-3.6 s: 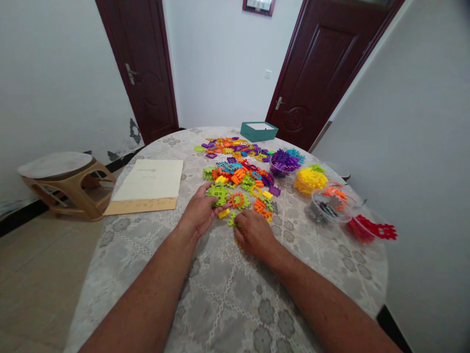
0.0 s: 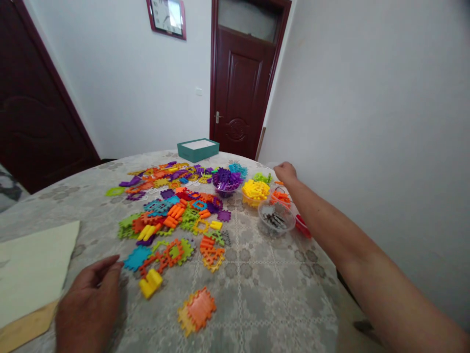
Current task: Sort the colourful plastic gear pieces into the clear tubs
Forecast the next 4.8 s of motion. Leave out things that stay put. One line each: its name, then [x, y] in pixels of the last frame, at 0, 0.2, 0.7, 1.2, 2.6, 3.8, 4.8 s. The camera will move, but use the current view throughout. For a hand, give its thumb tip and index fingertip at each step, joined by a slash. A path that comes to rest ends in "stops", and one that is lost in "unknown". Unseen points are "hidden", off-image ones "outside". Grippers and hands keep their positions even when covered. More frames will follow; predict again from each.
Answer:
bunch of lime green gear pieces: hidden hidden hidden hidden hidden [189, 267] [150, 270]
yellow H-shaped piece: [151, 283] [151, 283] [151, 283] [147, 282] [147, 337] stops
orange gear frame: [173, 252] [173, 252] [173, 252] [173, 252] [198, 250] [186, 297] [186, 297]
left hand: [119, 259]/[119, 256] [125, 258]/[124, 253] [139, 264]/[144, 253] [158, 268]/[159, 254] [141, 265]/[141, 251] [131, 267]/[126, 269] [149, 281]/[151, 251]
right hand: [277, 168]/[279, 168] [272, 178]/[269, 175] [219, 240]/[220, 231] [215, 245]/[213, 236] [208, 260]/[203, 256] [195, 270]/[184, 258] [217, 264]/[213, 248]

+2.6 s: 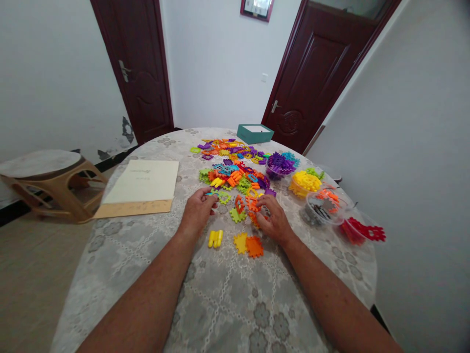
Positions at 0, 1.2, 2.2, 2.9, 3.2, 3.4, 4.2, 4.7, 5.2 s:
bunch of lime green gear pieces: hidden [243, 213] [221, 203] [212, 200] [211, 199] [209, 198] [207, 198] [208, 198] [218, 202]
grey gear pieces: hidden [239, 202] [239, 202] [239, 202] [242, 206] [248, 206] [249, 217] stops
orange gear frame: [252, 204] [236, 231] stops
left hand: [219, 196]/[216, 190] [213, 195]/[208, 196] [221, 208]/[222, 192] [215, 203]/[213, 190] [213, 202]/[212, 190] [211, 200]/[210, 189] [209, 200]/[208, 189] [211, 200]/[210, 189] [218, 194]/[220, 195]
right hand: [259, 213]/[257, 209] [246, 218]/[240, 206] [260, 221]/[259, 210] [255, 210]/[250, 197] [247, 218]/[246, 214] [255, 212]/[259, 217] [246, 201]/[244, 192] [254, 197]/[254, 199] [242, 199]/[242, 196]

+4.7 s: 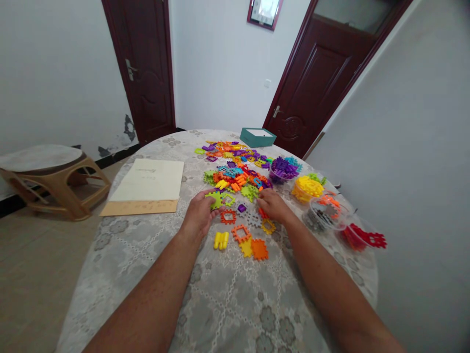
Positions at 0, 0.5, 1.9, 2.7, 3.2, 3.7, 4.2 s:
bunch of lime green gear pieces: [214, 199] [225, 204] [221, 200] [221, 201] [222, 201] [226, 204] [230, 202]
left hand: [217, 201]/[216, 190] [225, 195]/[227, 196] [218, 198]/[216, 191] [219, 199]/[216, 190] [219, 199]/[218, 191] [224, 194]/[227, 195] [231, 201]/[231, 191]
right hand: [258, 200]/[258, 201] [249, 201]/[248, 198] [260, 192]/[256, 185] [248, 202]/[247, 195] [260, 187]/[259, 188] [238, 207]/[234, 200] [232, 215]/[231, 191]

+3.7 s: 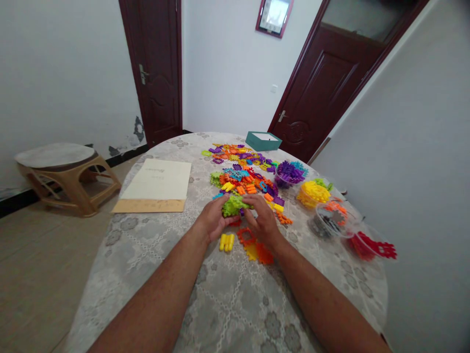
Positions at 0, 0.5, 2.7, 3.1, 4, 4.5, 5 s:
bunch of lime green gear pieces: [234, 206] [233, 205] [319, 180] [317, 179] [322, 180] stops
lime green gear frame: [234, 201] [234, 201] [234, 201] [234, 201] [234, 201] [233, 201] [240, 209]
blue square gear piece: hidden [221, 197] [221, 197] [221, 197] [221, 197] [221, 197] [228, 207]
left hand: [232, 196]/[235, 197] [238, 203]/[238, 194] [232, 198]/[226, 197] [231, 199]/[227, 198] [217, 198]/[220, 194] [221, 210]/[223, 202] [223, 214]/[224, 211]
right hand: [245, 210]/[242, 202] [239, 217]/[239, 193] [318, 175]/[319, 174] [318, 176]/[320, 173] [286, 200]/[279, 197] [232, 208]/[234, 206] [246, 213]/[244, 207]

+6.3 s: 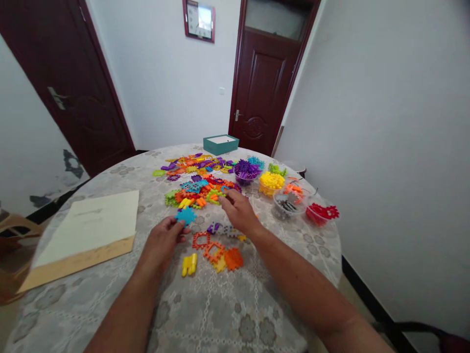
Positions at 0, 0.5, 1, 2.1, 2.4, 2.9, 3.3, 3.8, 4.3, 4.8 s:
lime green gear frame: [217, 197] [283, 161] [276, 168] hidden hidden hidden hidden hidden hidden hidden
blue square gear piece: [187, 216] [188, 218] hidden [257, 160] [260, 158] [256, 162] stops
grey gear pieces: [230, 231] [230, 231] [230, 231] [230, 231] [230, 231] [230, 231] [230, 231] [230, 231] [231, 226] [231, 222]
yellow H-shaped piece: [189, 264] [189, 264] [189, 264] [189, 264] [189, 264] [189, 264] [189, 264] [189, 264] [201, 245] [204, 237]
right hand: [222, 198]/[221, 202] [283, 162]/[285, 159] [281, 154]/[285, 152] [260, 161]/[256, 157] [266, 155]/[263, 154] [265, 157]/[261, 156] [263, 161]/[259, 161] [239, 236]/[235, 224] [235, 230]/[234, 221] [236, 225]/[237, 218]

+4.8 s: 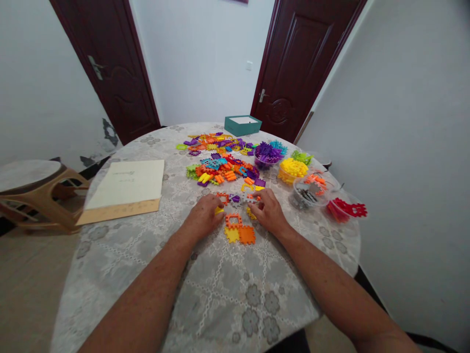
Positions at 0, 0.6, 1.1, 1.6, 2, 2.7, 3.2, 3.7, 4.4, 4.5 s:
grey gear pieces: [246, 200] [227, 200] [238, 204] [236, 202] [237, 208] [315, 187] [312, 189] [304, 188] stops
left hand: [222, 212]/[224, 209] [218, 201]/[220, 196] [216, 197]/[215, 199] [230, 202]/[232, 198] [233, 205]/[236, 209] [219, 206]/[215, 200] [219, 214]/[218, 206] [216, 224]/[220, 210] [216, 220]/[224, 207] [217, 220]/[224, 207]
right hand: [251, 205]/[252, 198] [235, 213]/[234, 201] [240, 209]/[241, 206] [246, 204]/[246, 194] [241, 209]/[240, 203] [321, 187]/[325, 184] [319, 188]/[317, 183] [308, 191]/[302, 186] [319, 184]/[321, 181] [313, 183]/[311, 177]

